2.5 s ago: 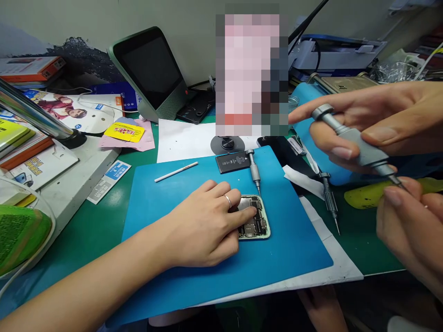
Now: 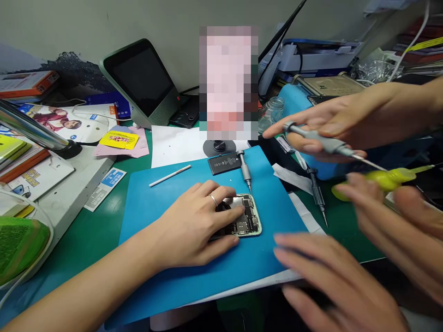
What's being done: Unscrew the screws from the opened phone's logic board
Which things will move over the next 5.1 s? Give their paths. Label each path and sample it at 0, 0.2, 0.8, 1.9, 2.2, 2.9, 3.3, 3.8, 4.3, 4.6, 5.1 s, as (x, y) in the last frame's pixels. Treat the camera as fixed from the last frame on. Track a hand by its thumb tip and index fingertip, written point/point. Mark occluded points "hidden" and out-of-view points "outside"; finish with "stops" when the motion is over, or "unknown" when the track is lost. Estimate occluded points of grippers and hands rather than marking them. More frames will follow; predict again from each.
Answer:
grey precision screwdriver: (328, 144) (282, 138) (256, 190) (254, 205) (252, 207) (253, 206) (234, 144) (232, 150) (309, 132) (325, 131) (333, 136)
left hand: (240, 239)/(245, 212) (238, 237)/(245, 218) (236, 235)/(245, 217) (236, 235)/(245, 219) (234, 236)/(243, 212) (234, 234)/(226, 207) (233, 234)/(229, 202) stops
right hand: (288, 293)/(272, 264) (263, 236)/(256, 215) (269, 239)/(261, 227) (269, 237)/(260, 225) (269, 237)/(257, 225) (269, 238)/(257, 225) (268, 236)/(260, 225) stops

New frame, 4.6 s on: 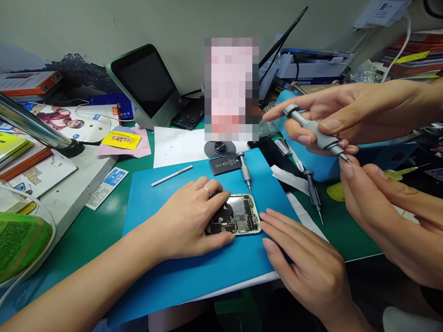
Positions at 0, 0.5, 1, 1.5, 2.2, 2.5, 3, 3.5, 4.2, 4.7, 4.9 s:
grey precision screwdriver: (319, 135) (326, 139) (331, 142) (331, 146) (332, 140) (316, 148) (299, 157) (256, 173) (257, 179) (256, 187) (258, 190)

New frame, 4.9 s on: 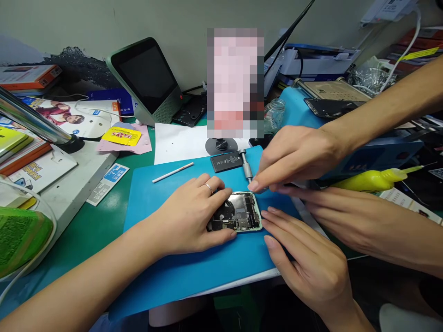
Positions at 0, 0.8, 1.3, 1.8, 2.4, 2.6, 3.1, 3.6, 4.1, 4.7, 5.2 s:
grey precision screwdriver: (260, 187) (254, 164) (230, 153) (249, 147) (226, 157) (221, 159) (331, 126) (398, 118) (371, 135) (360, 136) (305, 135)
left hand: (235, 230)/(229, 203) (235, 230)/(230, 202) (236, 231)/(228, 203) (202, 178)/(205, 179) (199, 172)/(200, 175) (201, 180)/(200, 184) (200, 186)/(196, 189) (214, 191)/(213, 193) (236, 230)/(231, 195) (235, 227)/(230, 198) (236, 226)/(231, 197)

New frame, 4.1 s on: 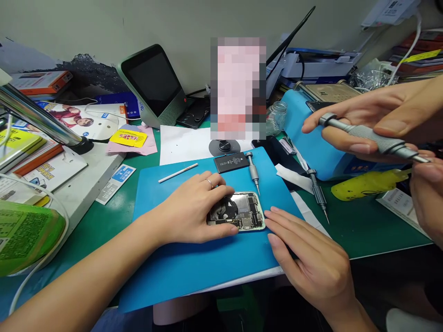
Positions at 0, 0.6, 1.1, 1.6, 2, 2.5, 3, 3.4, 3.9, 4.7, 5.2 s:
grey precision screwdriver: (370, 137) (360, 138) (307, 137) (269, 157) (297, 157) (301, 153) (308, 150) (308, 148) (307, 151) (309, 156) (308, 157)
left hand: (240, 229)/(235, 195) (239, 226)/(234, 198) (240, 226)/(235, 198) (239, 230)/(234, 198) (231, 234)/(234, 197) stops

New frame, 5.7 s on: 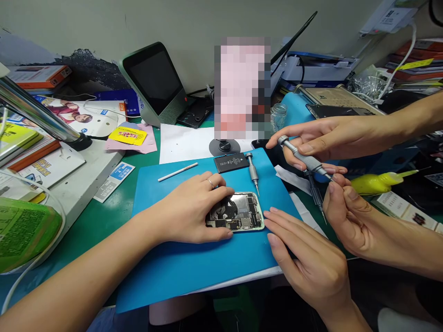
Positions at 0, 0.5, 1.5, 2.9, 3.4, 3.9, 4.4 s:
grey precision screwdriver: (308, 160) (309, 162) (278, 142) (265, 198) (263, 194) (263, 191) (238, 162)

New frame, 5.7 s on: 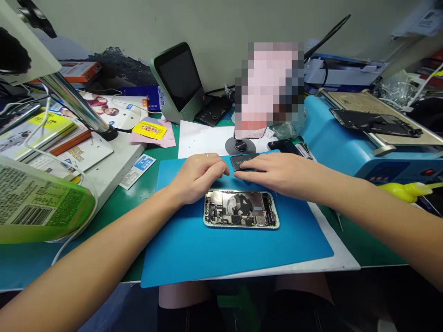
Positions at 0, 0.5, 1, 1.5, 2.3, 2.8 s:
grey precision screwdriver: (263, 166) (292, 140) (296, 166) (286, 176) (295, 174) (286, 177)
left hand: (225, 163)/(228, 179) (231, 169)/(225, 183) (259, 200)/(260, 179) (266, 194)/(253, 197) (255, 225)/(244, 196) (253, 223)/(243, 196)
right hand: (257, 172)/(235, 173) (294, 141)/(289, 120) (300, 159)/(302, 144) (285, 185)/(298, 153) (289, 183)/(304, 151) (282, 189)/(296, 155)

